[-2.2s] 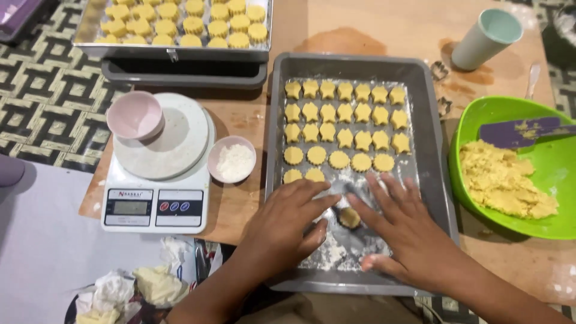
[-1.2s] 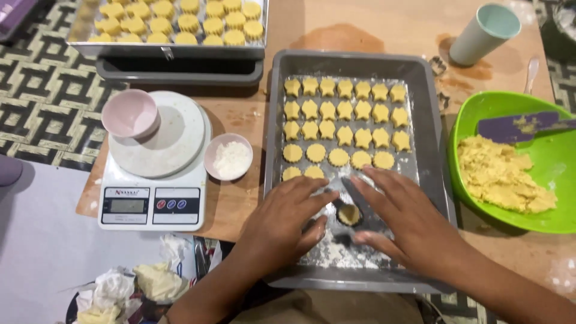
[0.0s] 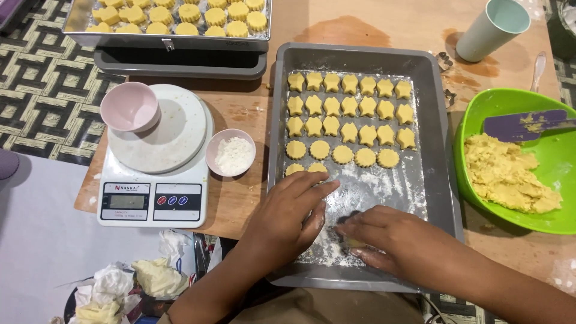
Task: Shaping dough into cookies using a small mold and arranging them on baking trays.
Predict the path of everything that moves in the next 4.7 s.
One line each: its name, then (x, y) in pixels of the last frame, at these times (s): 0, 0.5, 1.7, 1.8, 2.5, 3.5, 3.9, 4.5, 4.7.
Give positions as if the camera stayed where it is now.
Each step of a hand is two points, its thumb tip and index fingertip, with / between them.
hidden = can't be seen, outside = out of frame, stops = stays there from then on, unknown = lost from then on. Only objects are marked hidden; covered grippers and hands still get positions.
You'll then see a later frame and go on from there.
round fluted metal cookie mold: (353, 239) (331, 230) (352, 183) (357, 184) (353, 185) (346, 174) stops
round fluted piece of yellow cookie dough: (356, 241) hidden (354, 183) (356, 183) (353, 185) (346, 174) stops
left hand: (320, 210)/(333, 182) (324, 204)/(331, 171) (351, 196)/(366, 165) (351, 197)/(363, 167) (353, 202)/(360, 170) (346, 185)/(348, 157) (350, 183)/(348, 156) (351, 189)/(351, 157) (352, 183)/(351, 156)
right hand: (360, 254)/(340, 231) (333, 245)/(320, 231) (355, 179)/(343, 138) (349, 200)/(340, 142) (358, 185)/(346, 138) (355, 253)/(334, 176) (360, 250)/(338, 171) (349, 257)/(328, 189) (348, 262)/(321, 197)

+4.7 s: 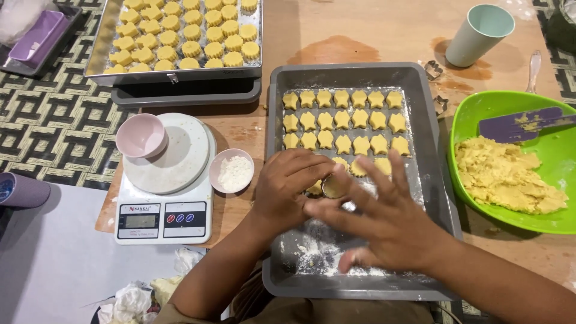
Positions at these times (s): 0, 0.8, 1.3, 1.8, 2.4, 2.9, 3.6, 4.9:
round fluted metal cookie mold: (334, 186) (329, 183) (333, 185) (331, 186) (346, 200) (347, 199) (344, 196) (334, 182)
round fluted piece of yellow cookie dough: (334, 186) (329, 184) (332, 186) (331, 186) (346, 200) (343, 200) (344, 196) (335, 181)
left hand: (341, 192)/(338, 167) (340, 192)/(333, 164) (335, 191)/(337, 167) (341, 194)/(334, 167) (355, 223)/(361, 178) (351, 217)/(352, 178) (351, 211)/(352, 172) (343, 196)/(341, 162)
right hand: (338, 267)/(309, 206) (351, 254)/(323, 187) (342, 253)/(324, 182) (354, 264)/(330, 190) (370, 174)/(342, 159) (370, 191)/(340, 178) (363, 187)/(346, 182) (371, 244)/(353, 206)

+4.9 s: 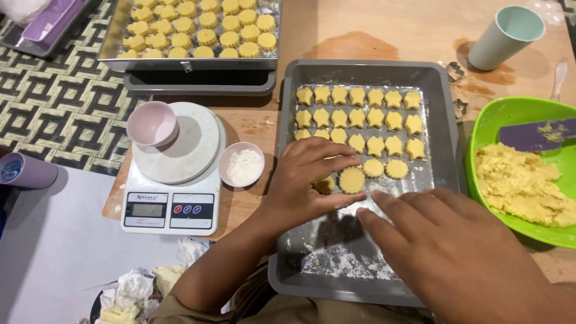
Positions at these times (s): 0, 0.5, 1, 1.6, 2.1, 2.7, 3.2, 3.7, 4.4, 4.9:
round fluted metal cookie mold: (351, 181) (355, 179) (353, 178) (353, 184) (356, 186) (357, 189) (357, 189) (358, 192) (351, 183) (351, 186)
round fluted piece of yellow cookie dough: (352, 180) (355, 179) (353, 178) (353, 183) (356, 186) (357, 189) (357, 189) (359, 192) (352, 182) (352, 185)
left hand: (359, 196)/(360, 160) (369, 196)/(367, 160) (365, 195)/(365, 160) (366, 202)/(366, 165) (367, 206)/(368, 168) (368, 208)/(370, 170) (367, 208)/(371, 171) (368, 209)/(371, 174) (366, 201)/(363, 162) (366, 203)/(364, 165)
right hand: (388, 248)/(371, 208) (252, 272)/(249, 239) unknown

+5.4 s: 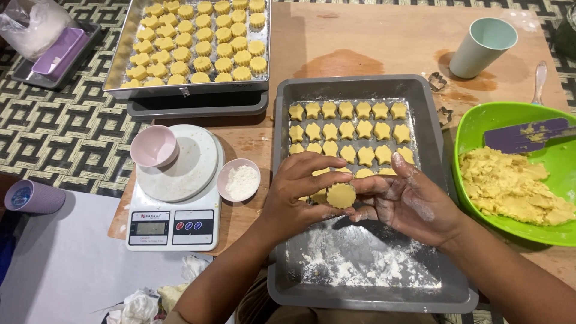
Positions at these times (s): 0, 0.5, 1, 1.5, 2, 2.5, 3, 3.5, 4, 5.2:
round fluted metal cookie mold: (340, 197) (341, 199) (343, 199) (345, 200) (345, 201) (344, 202) (336, 195) (338, 197) (335, 197) (269, 230)
round fluted piece of yellow cookie dough: (341, 196) (342, 198) (345, 198) (346, 199) (347, 200) (347, 202) (342, 193) (343, 196) (341, 195) (346, 228)
left hand: (352, 210)/(350, 176) (353, 213)/(351, 178) (353, 212)/(353, 180) (354, 213)/(355, 182) (333, 209)/(354, 183) (340, 212)/(356, 185) (345, 197)/(350, 175) (335, 184)/(342, 180) (336, 185)/(343, 179) (290, 236)/(266, 213)
right hand: (403, 156)/(352, 189) (399, 156)/(352, 191) (394, 159)/(349, 193) (396, 157)/(354, 196) (398, 153)/(352, 185) (397, 156)/(356, 193) (368, 183)/(344, 179) (352, 196)/(341, 179) (364, 179)/(345, 174) (353, 242)/(326, 215)

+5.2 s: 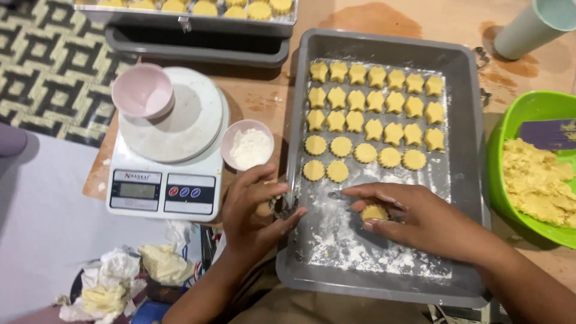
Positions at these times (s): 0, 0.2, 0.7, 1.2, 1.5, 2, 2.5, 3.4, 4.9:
round fluted piece of yellow cookie dough: (373, 214) (376, 216) (382, 205) (384, 214) (378, 217) (379, 229) (360, 183) stops
right hand: (373, 229)/(345, 195) (372, 230)/(343, 200) (387, 219)/(367, 188) (377, 206)/(366, 173) (372, 210)/(362, 189) (385, 235)/(359, 204) (368, 192)/(359, 117) (430, 204)/(442, 202) (457, 231)/(450, 203)

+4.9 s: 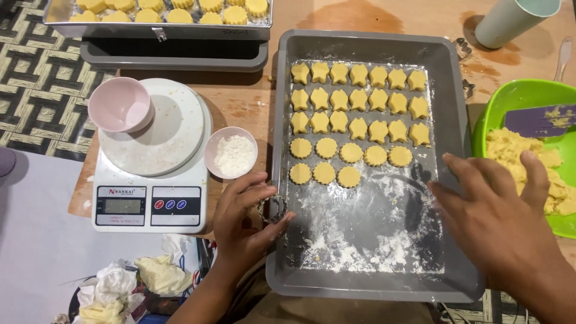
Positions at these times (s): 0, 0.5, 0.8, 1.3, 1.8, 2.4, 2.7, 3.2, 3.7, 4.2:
round fluted metal cookie mold: (273, 209) (272, 209) (272, 209) (273, 209) (272, 210) (313, 210) (335, 209) (365, 209) (383, 205) (383, 205)
left hand: (292, 219)/(272, 189) (292, 218)/(273, 188) (292, 217)/(273, 188) (292, 217)/(273, 187) (292, 216)/(273, 186) (351, 234)/(356, 182) (372, 227)/(389, 171) (359, 166)/(360, 149) stops
right hand: (448, 220)/(439, 192) (417, 253)/(430, 219) (436, 219)/(442, 196) (441, 165)/(440, 156) (445, 197)/(434, 165) (402, 193)/(390, 167) (396, 187)/(394, 147) (374, 207)/(371, 197) (515, 161)/(527, 140) (494, 169)/(498, 170)

